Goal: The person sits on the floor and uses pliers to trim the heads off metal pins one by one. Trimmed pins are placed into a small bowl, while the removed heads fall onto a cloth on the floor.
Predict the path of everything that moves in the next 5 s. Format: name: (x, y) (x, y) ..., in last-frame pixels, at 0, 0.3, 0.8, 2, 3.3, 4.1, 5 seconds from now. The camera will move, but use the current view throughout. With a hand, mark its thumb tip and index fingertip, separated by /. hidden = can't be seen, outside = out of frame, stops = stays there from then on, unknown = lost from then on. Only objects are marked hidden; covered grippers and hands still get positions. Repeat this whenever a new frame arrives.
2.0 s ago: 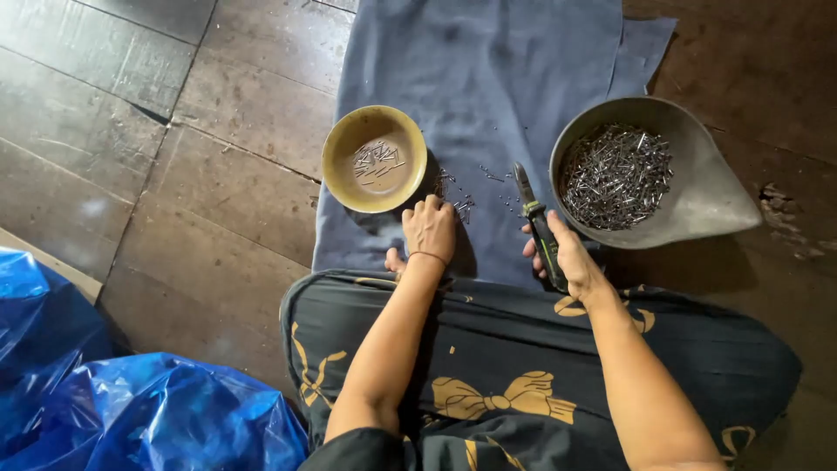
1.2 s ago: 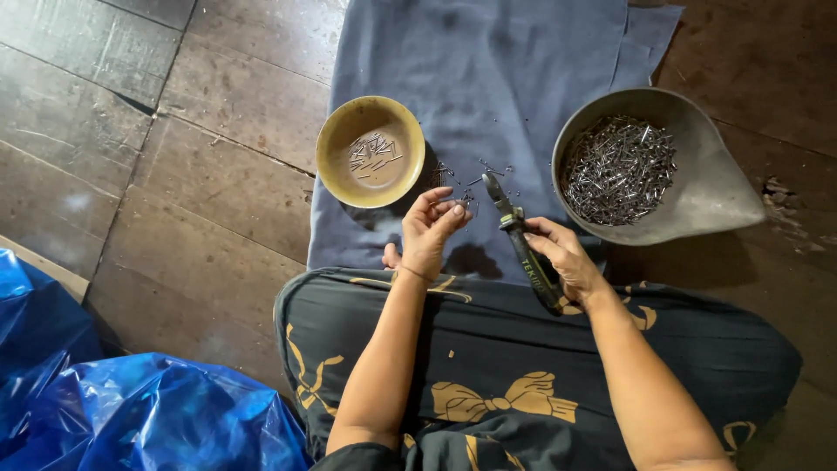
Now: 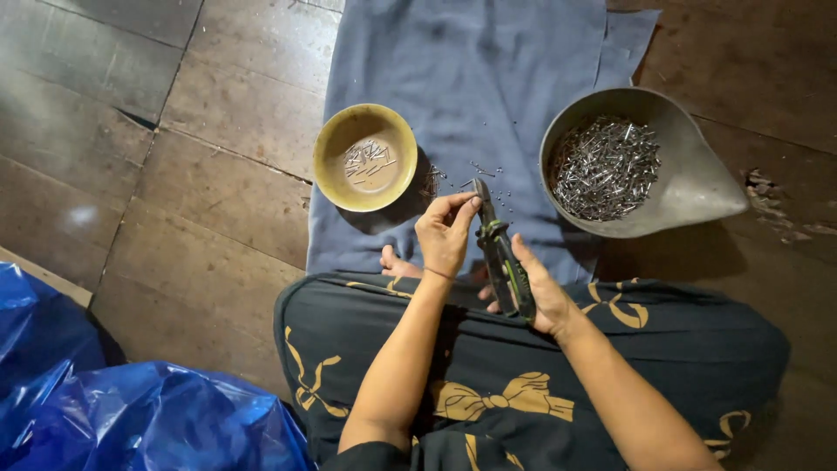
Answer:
right hand: (515, 236)/(483, 261) (512, 239)/(482, 261) (491, 248)/(485, 264) (482, 249)/(481, 273) (497, 250)/(486, 247) (519, 222)/(468, 242) (482, 240)/(484, 267)

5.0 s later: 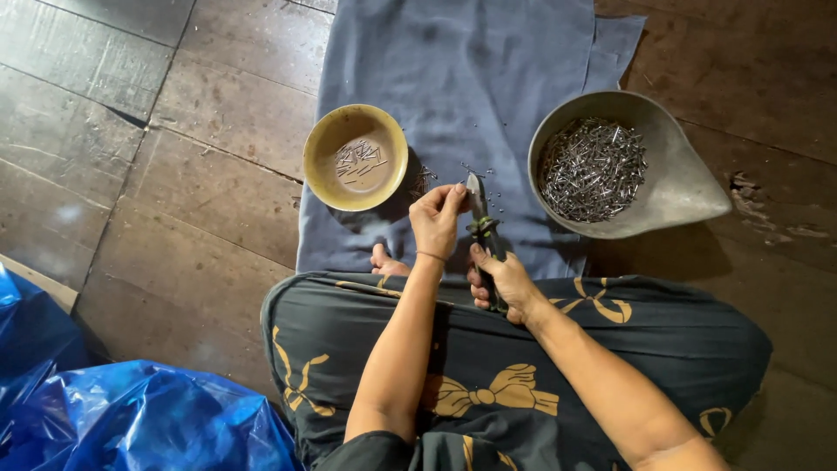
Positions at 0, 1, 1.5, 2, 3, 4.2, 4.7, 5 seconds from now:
black and green cutting pliers: (485, 239) (498, 228) (471, 248) (487, 234) stops
small metal pin: hidden hidden (436, 195) (451, 192) (468, 192) stops
left hand: (464, 186)/(467, 189) (438, 206)/(435, 202) (434, 199)/(437, 192) (451, 207)/(443, 184) (466, 196)/(464, 194) stops
right hand: (470, 241)/(473, 268) (511, 219)/(485, 237) (472, 249)/(470, 242) (495, 227)/(471, 239) (466, 249)/(468, 269) (489, 235)/(471, 254) (485, 228)/(460, 244) (468, 241)/(467, 263)

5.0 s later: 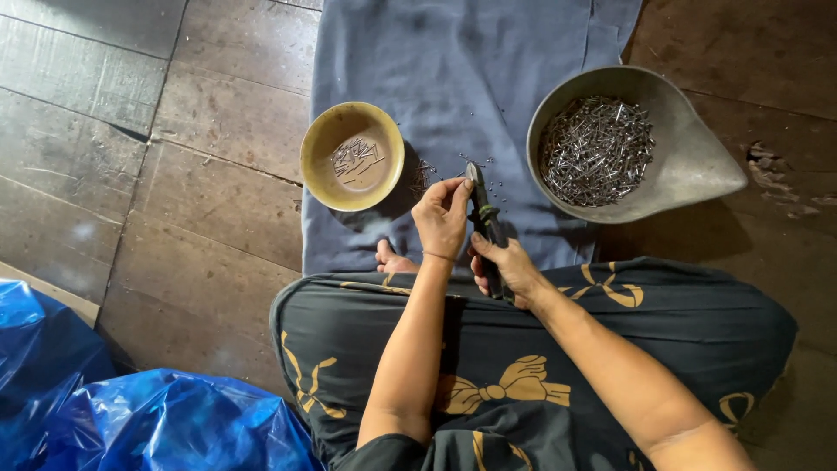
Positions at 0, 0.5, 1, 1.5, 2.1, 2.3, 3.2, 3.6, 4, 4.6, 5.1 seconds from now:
black and green cutting pliers: (487, 228) (496, 223) (503, 219) (492, 219) (477, 233) (486, 223) (480, 229) (478, 233) (486, 235) (486, 237) (508, 220)
small metal pin: hidden hidden hidden (436, 184) (437, 185) (443, 185) (451, 183) (455, 184) (467, 184) hidden hidden
left hand: (467, 182)/(465, 181) (414, 172)/(418, 174) (453, 200)/(450, 201) (434, 186)/(434, 183) (438, 191)/(442, 186) (437, 188)/(441, 179) (448, 187)/(448, 185) (454, 188)/(452, 188) (464, 186)/(465, 187) (430, 183)/(436, 186) (456, 207)/(454, 200)
right hand: (470, 233)/(471, 255) (474, 237)/(480, 252) (481, 237)/(488, 246) (500, 230)/(483, 226) (478, 227)/(476, 227) (498, 214)/(470, 233) (490, 226)/(468, 245) (505, 213)/(457, 239) (473, 240)/(473, 262) (468, 250)/(474, 265) (486, 235)/(489, 246)

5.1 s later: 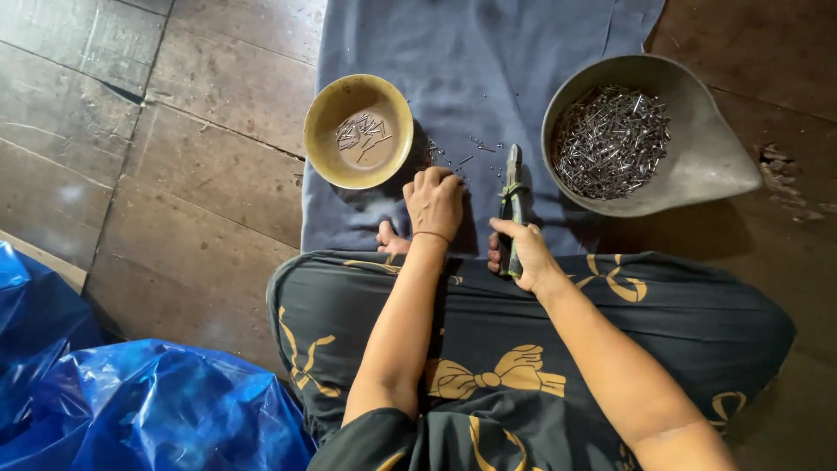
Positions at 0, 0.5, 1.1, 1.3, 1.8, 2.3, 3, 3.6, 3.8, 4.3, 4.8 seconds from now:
black and green cutting pliers: (513, 208) (511, 203) (494, 209) (481, 218) (483, 217) (484, 215) (487, 218) (496, 225) (495, 225) (491, 216) (491, 215)
small metal pin: hidden hidden (441, 165) (443, 164) (451, 171) (456, 166) (468, 167) (481, 173) (479, 173) (467, 167) (468, 167)
left hand: (460, 191)/(459, 185) (467, 192)/(464, 189) (443, 170)/(433, 155) (442, 170)/(427, 150) (450, 177)/(437, 149) (456, 174)/(453, 168) (467, 170)/(466, 170) (479, 174)/(481, 174) (475, 174)/(477, 175) (463, 167)/(468, 171) (468, 170)/(468, 169)
right hand: (489, 222)/(492, 233) (488, 215)/(493, 224) (501, 216)/(490, 211) (485, 223)/(481, 216) (493, 210)/(485, 214) (500, 200)/(470, 229) (478, 222)/(472, 246) (479, 235)/(476, 251) (478, 234)/(477, 249) (496, 220)/(481, 230) (498, 218)/(484, 229)

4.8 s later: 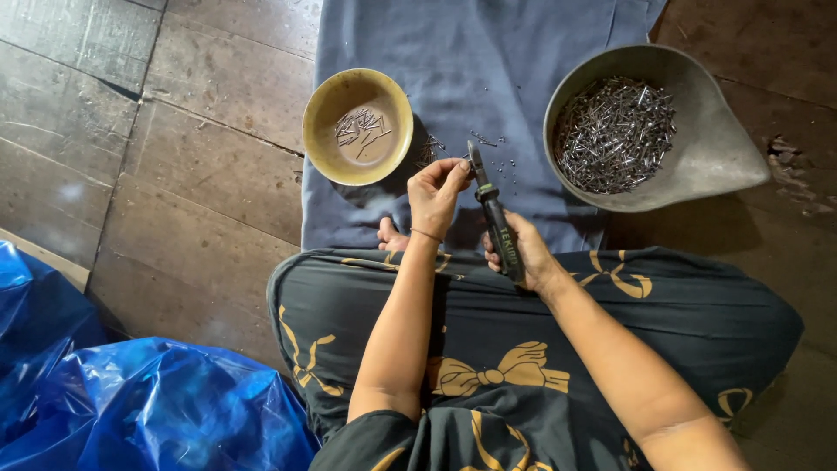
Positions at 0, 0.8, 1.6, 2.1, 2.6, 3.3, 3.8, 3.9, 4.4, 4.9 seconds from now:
black and green cutting pliers: (492, 209) (491, 212) (503, 203) (506, 200) (495, 204) (490, 205) stops
small metal pin: hidden hidden hidden hidden (447, 159) (463, 159) (466, 158) stops
left hand: (468, 163)/(468, 163) (473, 166)/(471, 165) (438, 182)/(439, 176) (450, 189)/(446, 185) (442, 163)/(442, 152) (458, 163)/(457, 154) (466, 164)/(461, 155) (465, 164)/(461, 155) (464, 163)/(461, 157) (470, 164)/(467, 159)
right hand: (499, 212)/(484, 223) (478, 211)/(469, 233) (485, 216)/(485, 227) (486, 218)/(488, 229) (500, 213)/(485, 211) (508, 196)/(471, 217) (496, 209)/(475, 227) (495, 211)/(474, 229) (505, 191)/(469, 228) (495, 203)/(469, 214)

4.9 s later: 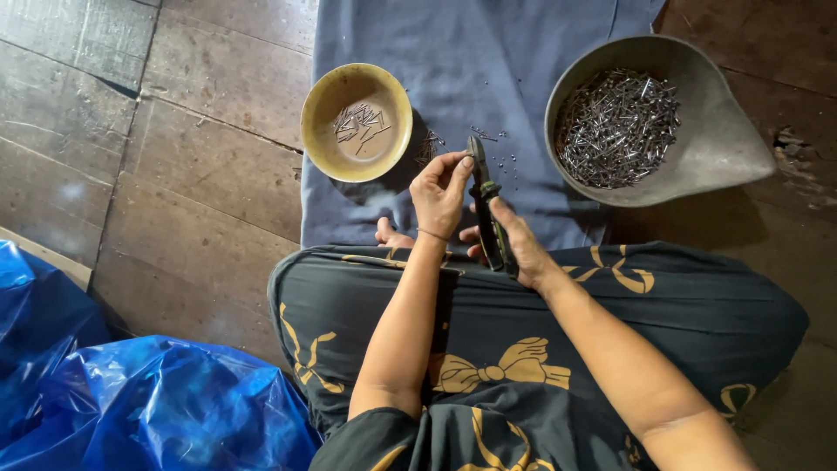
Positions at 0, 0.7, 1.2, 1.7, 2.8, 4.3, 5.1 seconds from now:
black and green cutting pliers: (487, 204) (503, 214) (496, 202) (494, 201) (511, 200) (502, 197) (477, 216)
small metal pin: (471, 154) (492, 158) (473, 151) (475, 153) hidden hidden hidden
left hand: (469, 159)/(466, 154) (489, 159)/(489, 161) (471, 153)/(475, 152) (470, 156)/(472, 152) (457, 147)/(460, 152) (434, 163)/(428, 143) (441, 167)/(424, 137)
right hand: (495, 198)/(469, 210) (482, 221)/(483, 244) (497, 211)/(486, 211) (506, 196)/(471, 209) (499, 201)/(491, 222) (504, 207)/(486, 205) (479, 220)/(479, 210)

